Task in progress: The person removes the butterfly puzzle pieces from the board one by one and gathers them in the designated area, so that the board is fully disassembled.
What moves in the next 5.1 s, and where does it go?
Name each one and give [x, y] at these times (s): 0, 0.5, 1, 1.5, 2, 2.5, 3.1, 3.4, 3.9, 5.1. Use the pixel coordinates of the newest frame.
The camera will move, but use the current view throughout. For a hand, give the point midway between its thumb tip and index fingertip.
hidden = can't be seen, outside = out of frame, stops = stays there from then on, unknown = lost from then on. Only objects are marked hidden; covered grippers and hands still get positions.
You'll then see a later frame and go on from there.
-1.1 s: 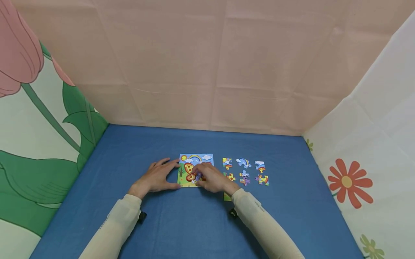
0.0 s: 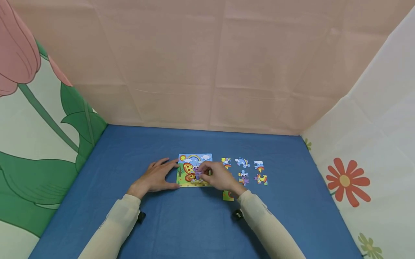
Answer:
puzzle piece with purple butterfly body and orange wing: [195, 178] [209, 178] [229, 183] [241, 188] [245, 194] [245, 194] [245, 194] [246, 197] [246, 197] hidden
right hand: [195, 175] [211, 176] [229, 181] [241, 186] [246, 192] [246, 192] [245, 190] [237, 181] [217, 175] [201, 177]

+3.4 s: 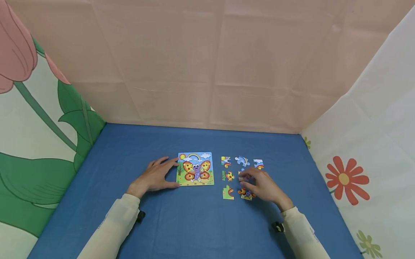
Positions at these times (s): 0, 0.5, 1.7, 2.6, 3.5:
right hand: [237, 180] [217, 174] [201, 176] [201, 177] unknown

